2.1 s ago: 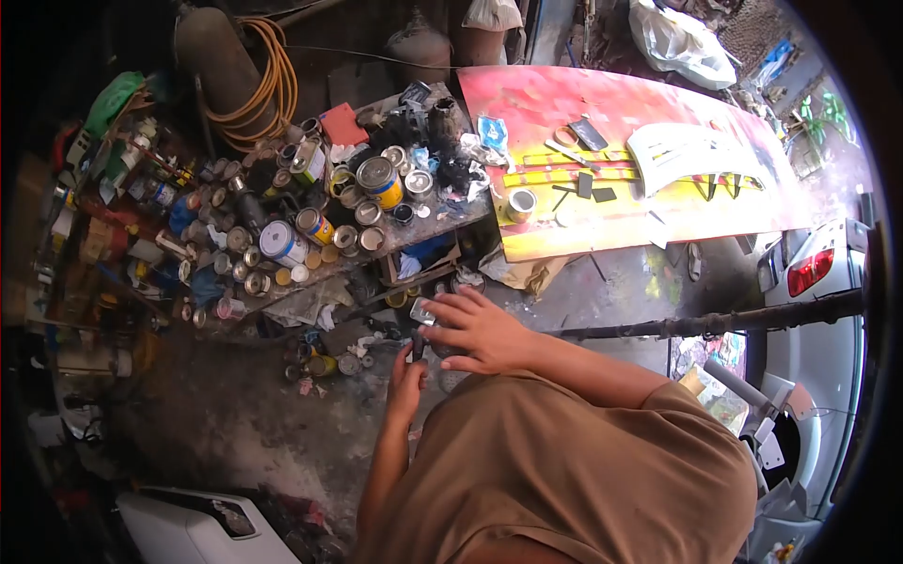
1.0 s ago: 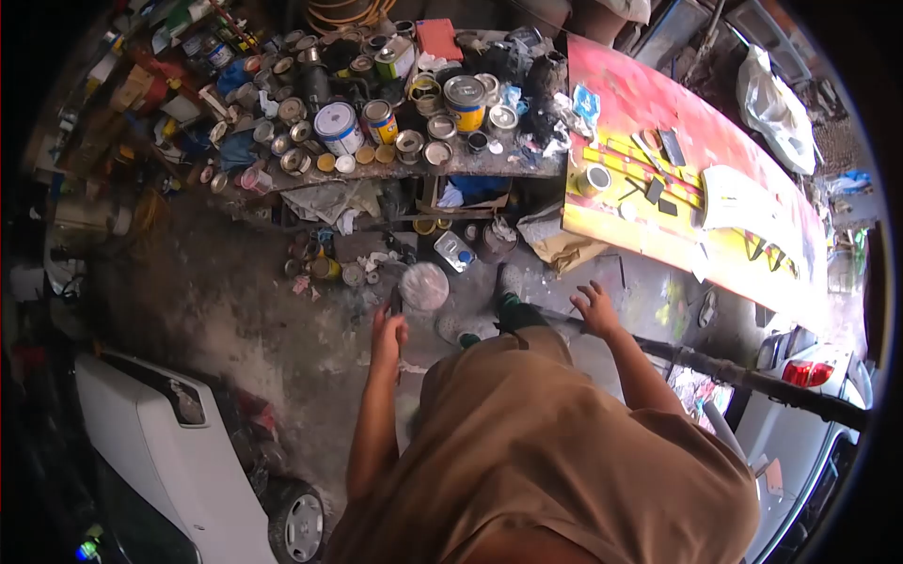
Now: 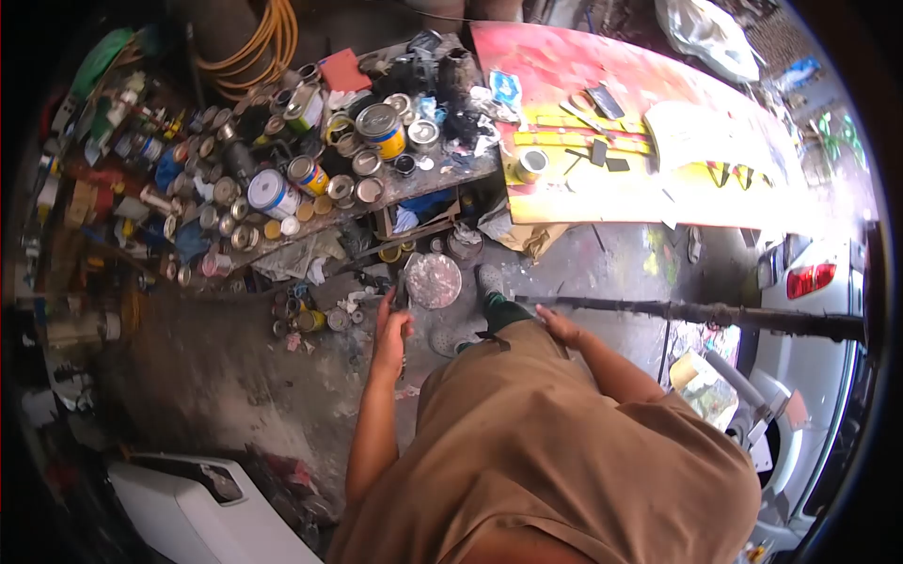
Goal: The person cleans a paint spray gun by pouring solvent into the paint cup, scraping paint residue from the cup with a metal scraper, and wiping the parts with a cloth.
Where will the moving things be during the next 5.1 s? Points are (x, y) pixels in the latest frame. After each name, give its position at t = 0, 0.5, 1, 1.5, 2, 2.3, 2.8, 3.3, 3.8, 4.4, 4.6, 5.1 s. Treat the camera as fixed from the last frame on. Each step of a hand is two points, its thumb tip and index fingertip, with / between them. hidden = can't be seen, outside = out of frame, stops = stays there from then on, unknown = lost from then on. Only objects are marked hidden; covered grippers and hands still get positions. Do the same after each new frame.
metal paint spray gun with cup: (411, 293) (443, 233) (489, 200) (500, 185) (533, 155) (517, 143) (544, 133) (544, 127) (536, 125) (540, 126) (543, 125) (552, 123)
round spray gun cup lid: (433, 281) (462, 229) (519, 193) (525, 183) (614, 149) (624, 203) (630, 197) hidden hidden (630, 197) stops
flat metal scraper: (583, 117) (583, 117) (583, 117) (583, 117) (583, 117) (583, 117) (583, 117) (586, 122) (575, 123) (564, 161) (564, 164) (549, 167)
left hand: (398, 311)/(394, 289) (439, 249)/(430, 228) (488, 209)/(471, 198) (495, 193)/(482, 183) (536, 164)/(517, 150) (527, 155)/(518, 160) (543, 136)/(541, 150) (542, 132)/(542, 145) (535, 128)/(534, 141) (539, 130)/(537, 142) (541, 129)/(540, 141) (551, 129)/(550, 142)
right hand: (540, 307)/(545, 311) (555, 256)/(561, 245) (548, 196)/(536, 159) (557, 176)/(533, 145) (639, 134)/(622, 129) (650, 183)/(633, 187) (646, 184)/(653, 184) (616, 137)/(619, 132) (608, 130)/(606, 128) (611, 167)/(605, 168) (609, 163)/(603, 163) (578, 155)/(577, 158)

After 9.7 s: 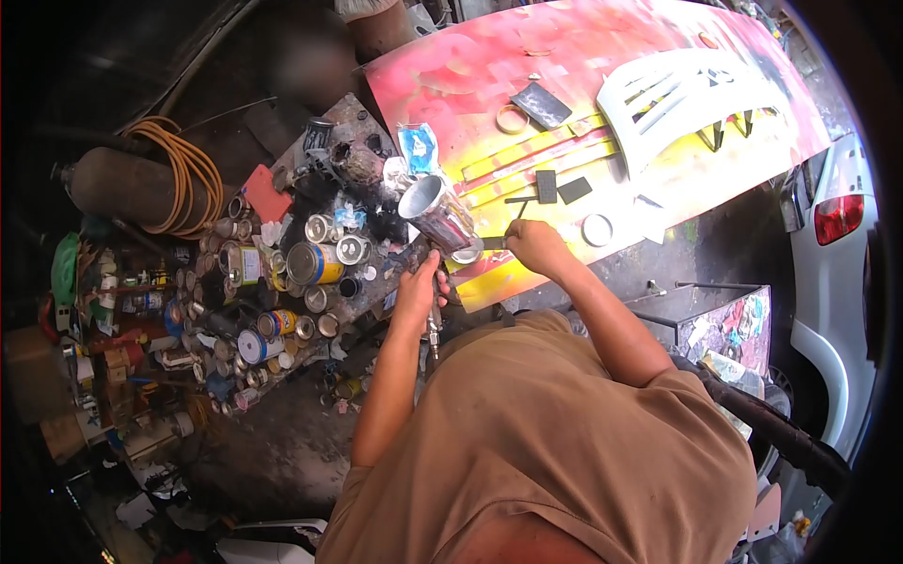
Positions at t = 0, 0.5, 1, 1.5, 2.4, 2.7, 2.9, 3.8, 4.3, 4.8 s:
metal paint spray gun with cup: (440, 238) (437, 236) (439, 239) (438, 241) (443, 239) (438, 238) (436, 238) (443, 271) (439, 275) (412, 306)
flat metal scraper: (492, 243) (489, 242) (486, 246) (487, 250) (503, 250) (503, 249) (503, 248) (505, 250) (502, 243) (499, 151)
left hand: (435, 251)/(442, 263) (434, 251)/(440, 262) (434, 256)/(443, 269) (434, 257)/(443, 268) (439, 254)/(446, 266) (436, 254)/(441, 264) (433, 253)/(440, 260) (442, 286)/(420, 254) (438, 293)/(427, 274) (415, 318)/(409, 306)
right hand: (512, 238)/(511, 239) (511, 242)/(513, 243) (506, 251)/(506, 247) (510, 258)/(504, 251) (535, 261)/(527, 243) (536, 262)/(528, 244) (537, 260)/(528, 243) (528, 253)/(525, 251) (541, 241)/(537, 251) (520, 175)/(521, 165)

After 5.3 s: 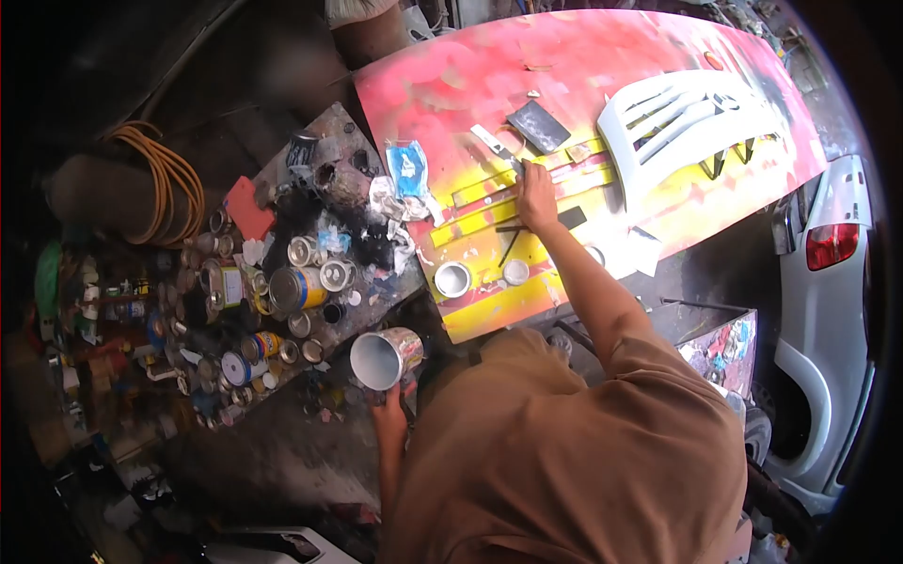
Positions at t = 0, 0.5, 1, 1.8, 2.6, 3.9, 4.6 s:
metal paint spray gun with cup: (385, 369) (388, 365) (429, 280) (443, 285) (448, 299) (434, 282) (437, 280)
flat metal scraper: (497, 147) (496, 128) (502, 135) stops
small round paint can lid: (516, 271) (516, 271) (516, 271) (512, 272) (519, 279) (557, 272) (553, 271)
left hand: (393, 380)/(385, 365) (395, 377)/(389, 364) (427, 297)/(433, 301) (447, 304)/(442, 305) (447, 313)/(438, 295) (434, 296)/(438, 299) (438, 294)/(443, 298)
right hand: (519, 177)/(524, 160) (518, 156)/(522, 141) (568, 204)/(577, 186) (522, 283)/(523, 259) (518, 289)/(521, 262) (557, 282)/(570, 280) (553, 282)/(567, 281)

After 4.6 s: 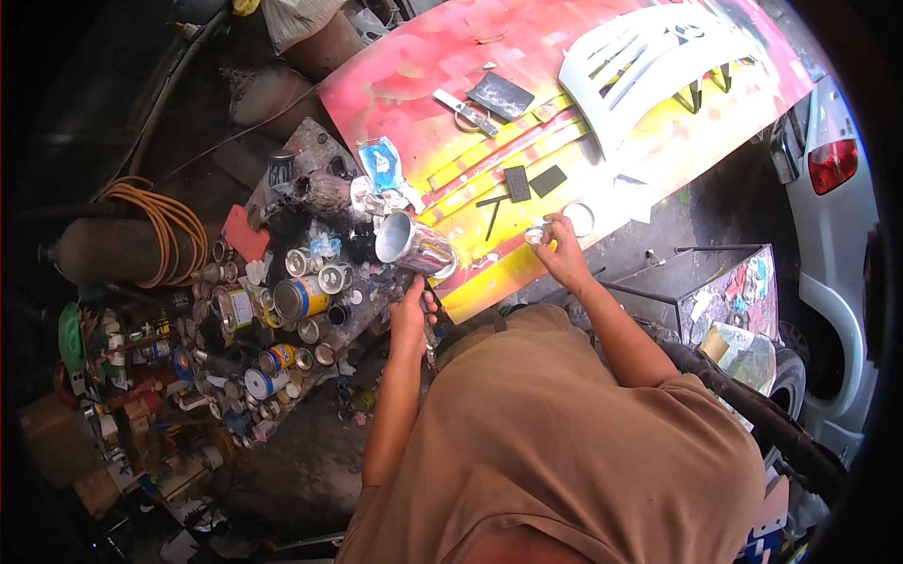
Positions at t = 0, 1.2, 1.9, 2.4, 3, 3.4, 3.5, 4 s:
metal paint spray gun with cup: (418, 264) (433, 456) (435, 446) (427, 429) (428, 426) (438, 430) (440, 431) (417, 429)
small round paint can lid: (536, 234) (423, 279) (434, 265) (435, 263) (429, 267) (432, 265) (431, 266) (436, 255)
left hand: (420, 276)/(427, 280) (437, 462)/(447, 461) (444, 447)/(454, 446) (440, 435)/(448, 434) (439, 431)/(447, 430) (444, 438)/(452, 435) (444, 438)/(452, 435) (425, 437)/(430, 432)
right hand: (537, 245)/(551, 242) (436, 275)/(438, 253) (438, 264)/(450, 245) (439, 263)/(449, 247) (428, 267)/(444, 248) (432, 262)/(447, 255) (431, 264)/(448, 254) (449, 252)/(468, 227)

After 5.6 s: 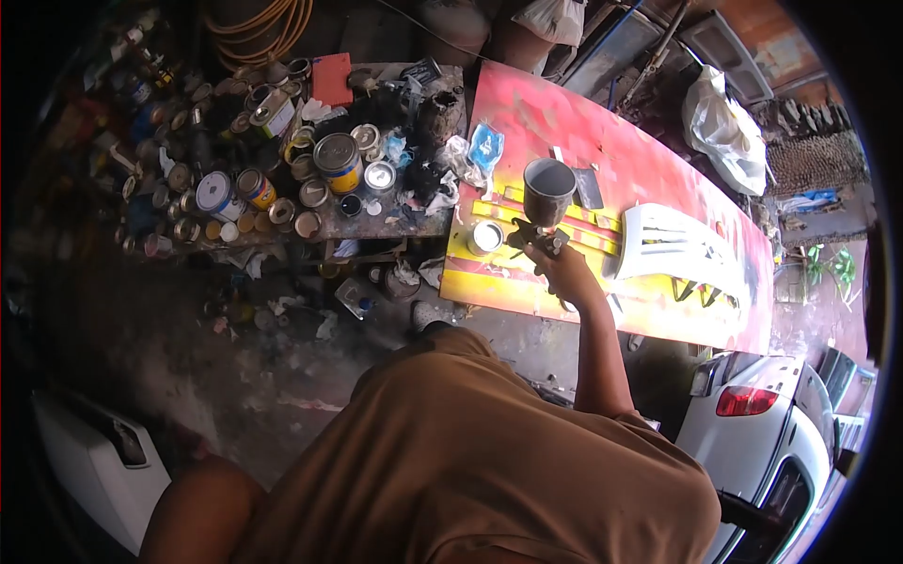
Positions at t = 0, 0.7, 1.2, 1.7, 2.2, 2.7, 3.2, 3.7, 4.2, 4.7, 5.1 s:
metal paint spray gun with cup: hidden (537, 215) (524, 222) (524, 218) (521, 258) (544, 232) (569, 233) (475, 227) (537, 254) (538, 246) (560, 235)

